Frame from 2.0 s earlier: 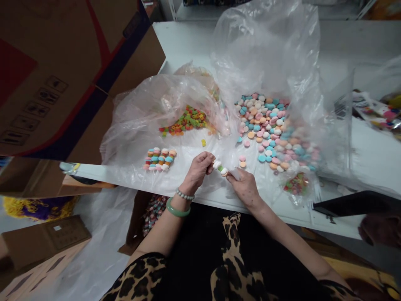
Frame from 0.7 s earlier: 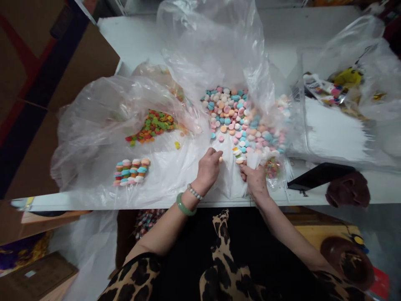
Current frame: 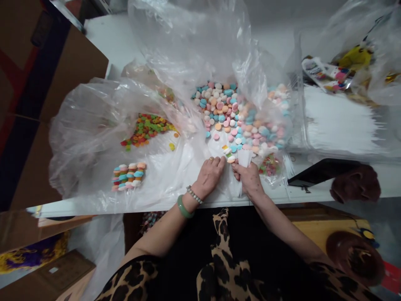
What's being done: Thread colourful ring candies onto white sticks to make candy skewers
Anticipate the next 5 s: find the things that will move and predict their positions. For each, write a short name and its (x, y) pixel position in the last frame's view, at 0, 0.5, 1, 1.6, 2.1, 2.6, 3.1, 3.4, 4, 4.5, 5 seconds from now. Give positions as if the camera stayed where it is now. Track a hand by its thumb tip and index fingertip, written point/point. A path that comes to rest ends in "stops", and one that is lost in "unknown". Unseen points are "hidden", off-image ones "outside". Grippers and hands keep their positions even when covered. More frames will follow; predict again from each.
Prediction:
candy skewer with white, green and yellow sweets: (229, 155) (235, 154) (210, 168) (189, 174) (185, 173) (186, 172) (186, 176) (186, 173) (187, 174) (181, 174) (146, 176)
bundle of white sticks: (244, 163) (249, 162) (229, 175) (205, 179) (200, 178) (201, 176) (202, 177) (203, 176) (200, 176) (192, 176) (161, 197)
pale peach round candy: (211, 159) (203, 158) (195, 156) (175, 166) (175, 166) (177, 167) (177, 170) (176, 166) (180, 167) (162, 168) (143, 168)
left hand: (221, 167)/(226, 162) (225, 166)/(229, 165) (192, 153)/(194, 150) (169, 163)/(172, 161) (168, 166)/(173, 162) (170, 164)/(177, 163) (171, 166)/(175, 164) (171, 167)/(177, 162) (175, 166)/(180, 166) (173, 167)/(177, 165) (129, 190)/(132, 185)
right hand: (232, 165)/(235, 164) (237, 163)/(239, 162) (219, 176)/(221, 179) (197, 181)/(198, 185) (192, 180)/(196, 184) (196, 178)/(196, 181) (194, 182)/(198, 183) (194, 180)/(198, 183) (190, 180)/(195, 181) (184, 181)/(189, 181) (147, 187)/(151, 184)

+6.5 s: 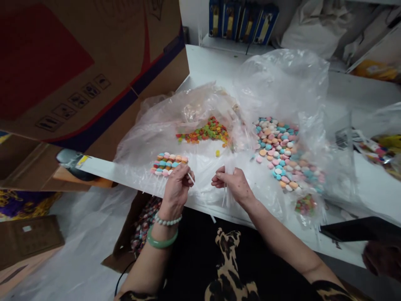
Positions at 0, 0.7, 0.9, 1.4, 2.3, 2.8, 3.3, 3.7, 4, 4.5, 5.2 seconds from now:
bundle of white sticks: (228, 182) (276, 192) (279, 191) (279, 189) (289, 192) (266, 187) (258, 186) (250, 181) (253, 178) stops
white stick for orange, pink and blue skewer: (191, 178) (266, 182) (266, 183) (268, 177) (277, 182) (256, 177) (248, 178) (244, 177) (244, 171) stops
orange round candy: hidden hidden hidden hidden (262, 159) (252, 166) (244, 169) (244, 171) (244, 172) stops
left hand: (191, 166)/(186, 176) (262, 160)/(266, 162) (257, 162)/(259, 164) (265, 156)/(265, 155) (266, 161)/(266, 155) (255, 163)/(253, 164) (247, 167)/(247, 167) (243, 173)/(245, 174) (224, 157)/(224, 153) (215, 153)/(217, 150) (226, 155)/(226, 153)
right hand: (213, 177)/(215, 176) (267, 186)/(267, 187) (270, 186)/(268, 186) (271, 185)/(268, 186) (278, 185)/(276, 186) (259, 185)/(257, 187) (251, 185)/(251, 188) (246, 180)/(245, 184) (245, 176)/(244, 177) stops

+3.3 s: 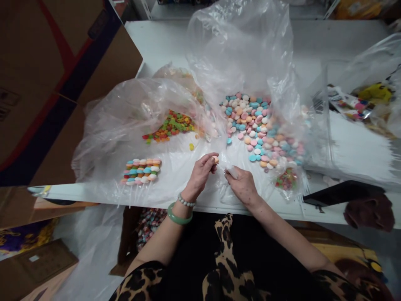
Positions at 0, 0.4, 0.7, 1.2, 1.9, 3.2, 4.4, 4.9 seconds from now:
bundle of white sticks: (233, 174) (226, 170) (229, 166) (230, 166) (227, 170) (254, 163) (265, 161) (266, 162)
white stick for orange, pink and blue skewer: (222, 168) (219, 167) (219, 161) (219, 160) (213, 163) (240, 148) (253, 148) (253, 148)
orange round candy: (216, 160) (218, 161) (220, 162) (220, 162) (213, 164) (240, 150) (253, 149) (253, 149)
yellow gummy candy: (192, 146) (192, 146) (190, 146) (188, 146) (193, 147) (238, 144) (252, 144) (252, 144)
left hand: (217, 158)/(219, 156) (217, 164)/(221, 164) (195, 151)/(196, 145) (188, 147)/(189, 143) (194, 149)/(196, 146) (205, 144)/(205, 133) (243, 140)/(248, 135) (245, 142)/(249, 144)
right hand: (226, 174)/(226, 178) (221, 170)/(221, 174) (220, 166)/(220, 166) (221, 167)/(222, 166) (216, 170)/(217, 170) (241, 159)/(241, 160) (254, 158)/(253, 159) (254, 158)/(254, 160)

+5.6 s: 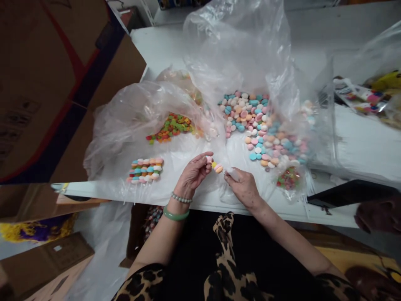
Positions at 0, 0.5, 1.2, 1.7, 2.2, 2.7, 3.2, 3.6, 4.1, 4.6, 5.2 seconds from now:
bundle of white sticks: (234, 175) (225, 177) (223, 176) (219, 176) (217, 167) (229, 167) (229, 168) (229, 168) (226, 170) (226, 178) (226, 185)
white stick for orange, pink and blue skewer: (217, 168) (211, 169) (208, 168) (206, 170) (207, 164) (217, 161) (216, 162) (216, 162) (211, 163) (209, 174) (212, 180)
orange round candy: (219, 169) (212, 171) (210, 170) (208, 171) (208, 166) (219, 164) (218, 165) (218, 165) (213, 166) (213, 177) (215, 182)
yellow gummy candy: (214, 166) (207, 168) (207, 167) (210, 165) (214, 163) (217, 161) (216, 162) (216, 162) (211, 163) (210, 175) (212, 180)
pink round candy: (209, 159) (202, 162) (203, 163) (204, 165) (205, 161) (215, 158) (214, 159) (214, 159) (208, 161) (206, 172) (209, 177)
orange gummy candy: hidden hidden hidden hidden hidden hidden (189, 154) (188, 155) (191, 153) (196, 169) (204, 176)
left hand: (209, 158)/(211, 154) (201, 161)/(204, 157) (202, 161)/(206, 159) (205, 164)/(208, 163) (198, 157)/(200, 151) (198, 145)/(202, 146) (189, 156)/(189, 158) (186, 157)/(187, 159) (190, 157)/(192, 159) (196, 165)/(194, 169) (206, 175)/(203, 176)
right hand: (226, 177)/(228, 182) (220, 178)/(218, 182) (217, 177)/(218, 181) (213, 177)/(213, 182) (209, 168)/(209, 171) (218, 165)/(221, 169) (218, 168)/(221, 171) (219, 168)/(221, 170) (214, 170)/(216, 170) (217, 182)/(216, 184) (219, 187)/(219, 190)

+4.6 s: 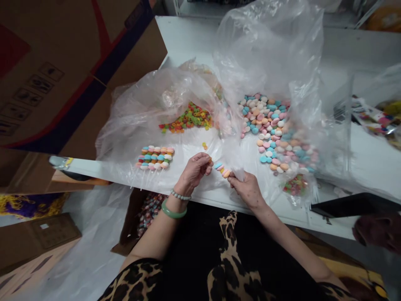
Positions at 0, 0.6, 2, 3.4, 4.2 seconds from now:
bundle of white sticks: (239, 176) (238, 182) (294, 180) (297, 178) (252, 183)
white stick for orange, pink and blue skewer: (222, 170) (225, 175) (279, 165) (281, 166) (233, 172)
orange round candy: (226, 173) (228, 178) (282, 169) (285, 169) (239, 178)
yellow gummy candy: (223, 171) (225, 175) (281, 165) (283, 165) (236, 174)
pink round candy: (219, 167) (222, 173) (280, 162) (283, 162) (232, 170)
orange gummy candy: (211, 163) (219, 171) (280, 157) (283, 159) (228, 165)
blue round candy: hidden hidden (251, 166) hidden (221, 158)
left hand: (212, 159)/(209, 162) (222, 170)/(217, 170) (251, 169)/(255, 167) (258, 176)/(261, 176) (223, 155)/(223, 153)
right hand: (230, 178)/(228, 180) (231, 183)/(230, 186) (280, 174)/(279, 175) (283, 174)/(283, 175) (242, 182)/(242, 187)

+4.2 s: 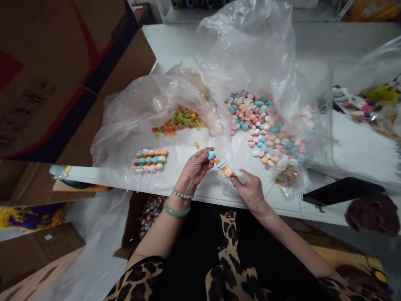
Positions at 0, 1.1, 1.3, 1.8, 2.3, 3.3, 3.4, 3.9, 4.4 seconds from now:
bundle of white sticks: (241, 177) (199, 168) (190, 171) (175, 183) (159, 169) (263, 164) (266, 163) (260, 165) (260, 166)
white stick for orange, pink and blue skewer: (224, 168) (194, 166) (187, 168) (173, 156) (167, 159) stops
orange round candy: (229, 173) (192, 169) (183, 172) (169, 160) (167, 162) (163, 166) stops
blue round candy: (211, 156) hidden hidden (171, 150) stops
left hand: (210, 152)/(212, 150) (181, 159)/(187, 157) (173, 160)/(180, 156) (155, 177)/(159, 177) (144, 179)/(148, 181) (250, 138)/(250, 144) (246, 134)/(248, 127) (225, 131)/(227, 125) (234, 130)/(230, 125)
right hand: (232, 177)/(232, 182) (190, 173)/(192, 174) (181, 177)/(183, 176) (166, 169)/(169, 166) (158, 181)/(157, 180) (252, 159)/(250, 161) (257, 157)/(256, 159) (251, 160)/(251, 162) (251, 160)/(252, 162)

